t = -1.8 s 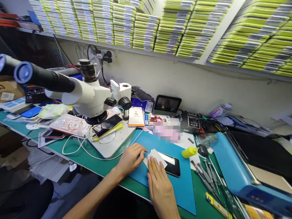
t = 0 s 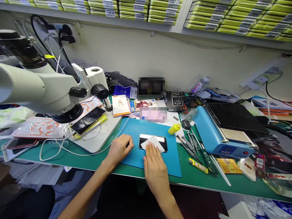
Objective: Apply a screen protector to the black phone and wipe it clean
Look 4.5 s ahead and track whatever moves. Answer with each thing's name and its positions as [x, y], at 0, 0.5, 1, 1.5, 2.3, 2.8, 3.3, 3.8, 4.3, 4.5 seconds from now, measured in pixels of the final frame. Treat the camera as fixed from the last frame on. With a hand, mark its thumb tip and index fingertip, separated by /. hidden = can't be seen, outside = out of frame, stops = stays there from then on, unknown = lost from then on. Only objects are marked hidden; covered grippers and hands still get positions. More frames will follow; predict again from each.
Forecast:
white cleaning wipe: [153, 145] [167, 149] [152, 138] [158, 143] [166, 144] [170, 149] [170, 148] [170, 147] [170, 148] [169, 150]
right hand: [145, 156]/[147, 143] [162, 158]/[164, 146] [144, 146]/[145, 135] [150, 152]/[151, 140] [156, 148]/[159, 139] [163, 151]/[163, 145] [163, 156]/[161, 146] [160, 156]/[161, 143] [165, 155]/[162, 145] [167, 157]/[163, 149]

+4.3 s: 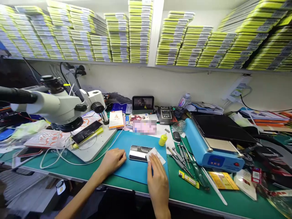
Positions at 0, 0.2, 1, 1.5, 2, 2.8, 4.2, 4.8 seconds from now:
white cleaning wipe: [155, 156] [154, 158] [150, 156] [148, 156] [144, 156] [148, 158] [151, 149] [137, 148]
left hand: [126, 157]/[125, 152] [126, 156]/[125, 150] [124, 155]/[122, 150] [123, 152]/[120, 159] [124, 153]/[121, 160] [122, 154]/[120, 160] [122, 154]/[120, 161] [119, 150]/[117, 160]
right hand: [150, 163]/[149, 154] [151, 165]/[149, 158] [145, 163]/[145, 156] [143, 165]/[141, 160] [139, 164]/[136, 158] [144, 169]/[140, 159] [135, 157]/[146, 147] [124, 158]/[130, 146]

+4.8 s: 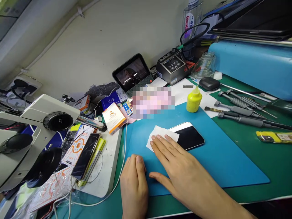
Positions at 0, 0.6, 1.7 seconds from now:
white cleaning wipe: [162, 139] [188, 135] [192, 142]
right hand: [150, 171]/[150, 142] [187, 159]/[181, 136] [197, 161]/[184, 142]

